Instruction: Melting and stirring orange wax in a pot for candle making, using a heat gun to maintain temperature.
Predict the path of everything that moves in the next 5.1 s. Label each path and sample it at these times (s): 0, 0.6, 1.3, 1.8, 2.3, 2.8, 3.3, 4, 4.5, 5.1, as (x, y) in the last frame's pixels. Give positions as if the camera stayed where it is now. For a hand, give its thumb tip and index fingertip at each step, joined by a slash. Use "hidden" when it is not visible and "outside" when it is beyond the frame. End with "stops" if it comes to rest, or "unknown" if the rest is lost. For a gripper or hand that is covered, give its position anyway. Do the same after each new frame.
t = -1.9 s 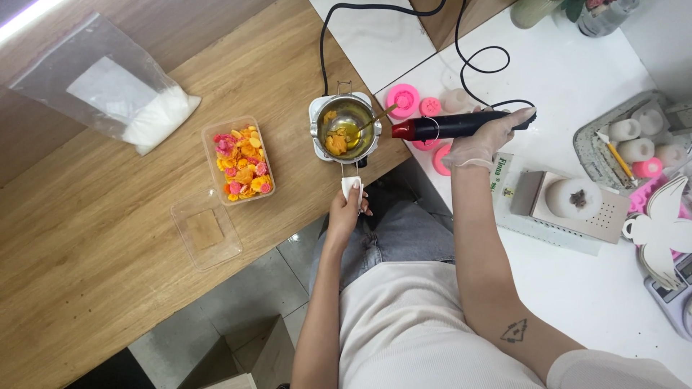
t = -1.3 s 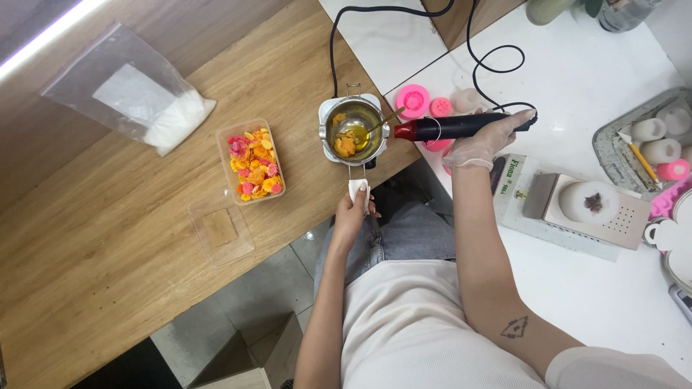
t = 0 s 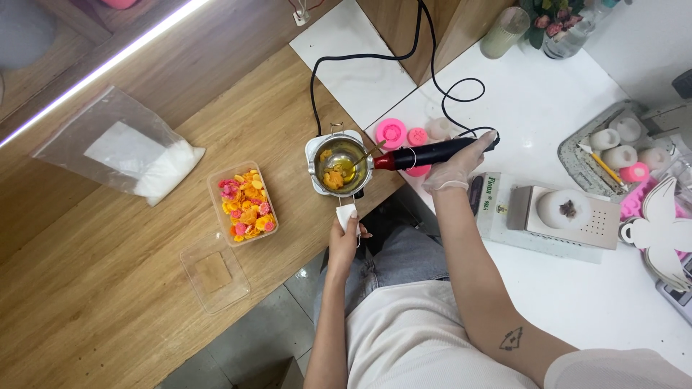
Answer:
right hand: (495, 133)/(479, 145) (499, 140)/(483, 148) (497, 145)/(471, 136) (495, 143)/(468, 131) (493, 141)/(469, 142) (493, 141)/(468, 139) (492, 141)/(466, 133) stops

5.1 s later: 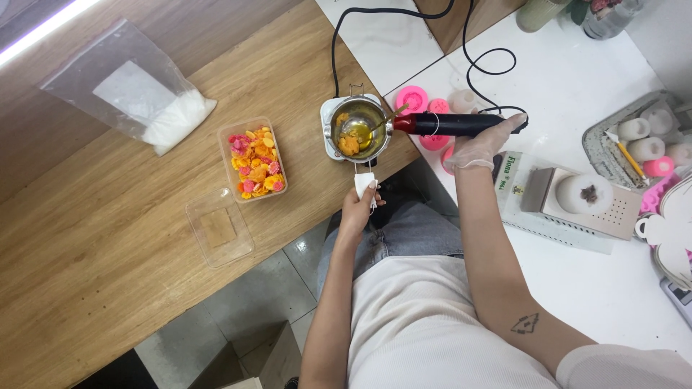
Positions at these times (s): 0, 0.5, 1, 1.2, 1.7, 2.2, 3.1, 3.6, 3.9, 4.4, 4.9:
black heat gun with red nozzle: (458, 124) (459, 126) (460, 128) (460, 127) (463, 125) (444, 101) (423, 89) (422, 81) (431, 79) (456, 116) (452, 166)
steel melting pot with wire handle: (358, 130) (358, 128) (357, 128) (357, 129) (355, 130) (355, 129) (363, 130) (371, 129) (372, 128) (363, 124) (361, 125)
left hand: (372, 183)/(378, 189) (372, 181)/(378, 188) (372, 181)/(378, 188) (373, 181)/(379, 188) (372, 182)/(378, 189) (372, 183)/(378, 188) (369, 184)/(374, 192) (372, 182)/(374, 196) (373, 180)/(375, 195) (379, 178)/(387, 185) (385, 183)/(395, 189)
right hand: (524, 119)/(493, 108) (525, 117)/(495, 106) (527, 114)/(497, 109) (528, 114)/(496, 114) (533, 108)/(503, 106) (499, 75)/(481, 65) (459, 55)/(438, 47) (452, 48)/(429, 48) (466, 52)/(442, 49) (530, 92)/(494, 93) (526, 166)/(488, 157)

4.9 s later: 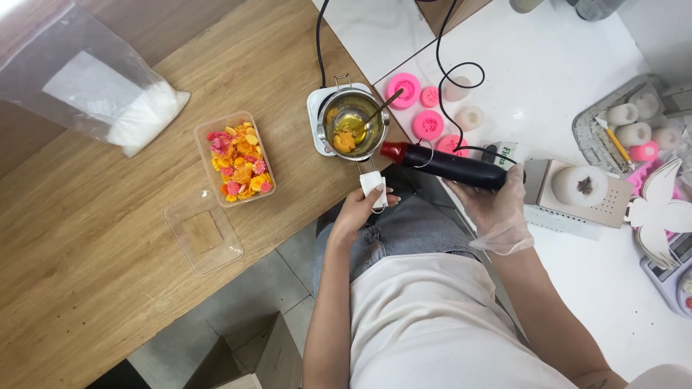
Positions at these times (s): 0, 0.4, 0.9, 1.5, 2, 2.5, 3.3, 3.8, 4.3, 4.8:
folded white tissue: (373, 187) (376, 186) (378, 188) (379, 187) (384, 184) (385, 184) (397, 175) (401, 173) stops
left hand: (379, 184)/(389, 190) (382, 184)/(391, 192) (385, 186)/(394, 193) (387, 185)/(396, 192) (389, 183)/(400, 190) (389, 181)/(400, 186) (402, 173)/(413, 178) (406, 171)/(416, 181) (410, 167)/(415, 181) (410, 166)/(414, 178)
right hand: (521, 165)/(482, 156) (514, 175)/(479, 163) (511, 177)/(469, 165) (508, 176)/(468, 163) (510, 177)/(469, 164) (510, 178)/(469, 168) (513, 178)/(477, 165) (529, 169)/(493, 159) (527, 164)/(494, 157) (524, 164)/(504, 156)

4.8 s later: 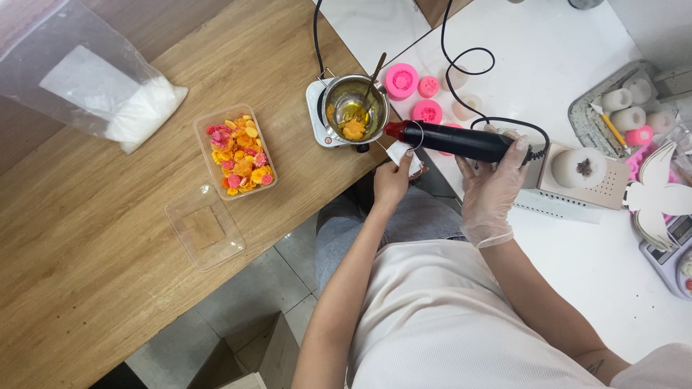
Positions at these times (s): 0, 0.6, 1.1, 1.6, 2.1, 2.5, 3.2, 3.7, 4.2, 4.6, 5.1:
black heat gun with red nozzle: (456, 140) (456, 138) (455, 144) (453, 144) (452, 144) (472, 120) (476, 90) (466, 84) (465, 87) stops
folded white tissue: (403, 157) (405, 158) (406, 158) (406, 158) (405, 159) (378, 164) (328, 165) (324, 165) (321, 153) (318, 150) (315, 143)
left hand: (410, 153)/(414, 166) (412, 153)/(417, 166) (412, 155)/(418, 166) (413, 154)/(417, 165) (412, 155)/(417, 166) (382, 160)/(394, 167) (329, 162)/(335, 171) (324, 161)/(331, 169) (322, 151)/(325, 165) (321, 147)/(317, 166) (317, 140)/(305, 146)
right hand: (525, 141)/(504, 136) (513, 141)/(508, 128) (512, 143)/(506, 132) (512, 142)/(502, 134) (514, 142)/(504, 135) (551, 122)/(528, 111) (550, 73)/(522, 76) (537, 49)/(505, 60) (538, 53)/(502, 64) (540, 62)/(505, 71) (533, 59)/(497, 69)

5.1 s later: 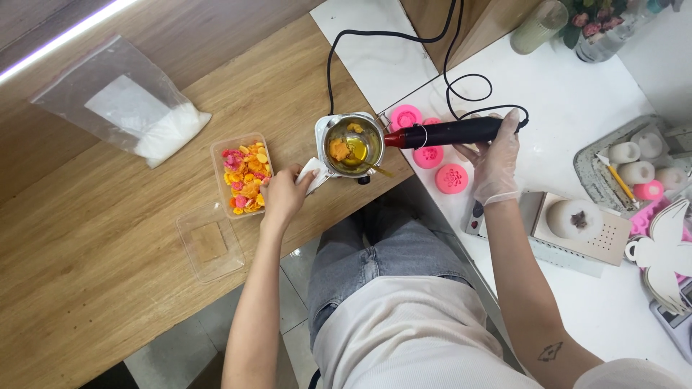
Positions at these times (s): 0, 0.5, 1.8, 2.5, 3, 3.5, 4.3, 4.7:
black heat gun with red nozzle: (451, 133) (458, 131) (455, 126) (447, 119) (448, 114) (443, 111) stops
steel melting pot with wire handle: (354, 145) (358, 144) (355, 146) (353, 145) (353, 149) (351, 152) (351, 158) (351, 158)
folded white tissue: (314, 173) (313, 164) (307, 155) (306, 152) (305, 154) (303, 153) stops
left hand: (315, 171)/(305, 174) (318, 162)/(305, 166) (311, 154)/(304, 155) (310, 153)/(302, 152) (309, 153)/(302, 152) (307, 154)/(301, 152) (306, 153)/(299, 150) (305, 151)/(299, 146)
right hand: (516, 112)/(485, 117) (525, 110)/(493, 116) (520, 93)/(498, 102) (503, 89)/(488, 91) (507, 79)/(489, 85) (496, 70)/(474, 75) stops

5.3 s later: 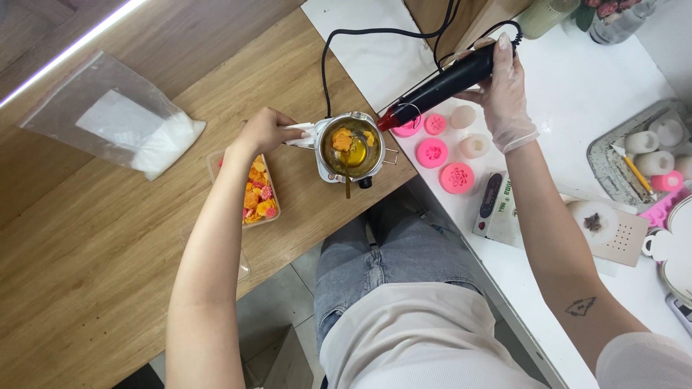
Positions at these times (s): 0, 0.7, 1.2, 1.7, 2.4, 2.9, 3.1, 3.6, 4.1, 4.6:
black heat gun with red nozzle: (444, 85) (442, 84) (435, 90) (435, 94) (424, 85) (422, 85) (422, 84) (413, 82) (404, 81) (391, 77)
steel melting pot with wire handle: (350, 147) (350, 158) (347, 157) (345, 155) (345, 157) (345, 161) (345, 163) (344, 164) stops
folded white tissue: (299, 134) (302, 123) (303, 117) (303, 116) (307, 113) (312, 114) (316, 113) (323, 113) stops
left hand: (304, 137)/(297, 132) (306, 128)/(299, 119) (307, 121)/(301, 111) (307, 121)/(301, 110) (310, 120)/(304, 108) (312, 121)/(308, 107) (315, 122)/(312, 105) (321, 122)/(318, 105) (323, 124)/(319, 110) (324, 124)/(321, 110)
right hand: (505, 41)/(479, 47) (502, 39)/(470, 49) (491, 43)/(461, 52) (496, 54)/(465, 58) (481, 44)/(452, 52) (475, 38)/(447, 51) (475, 38)/(447, 49) (460, 33)/(432, 50) (443, 30)/(424, 45) (427, 26)/(406, 46)

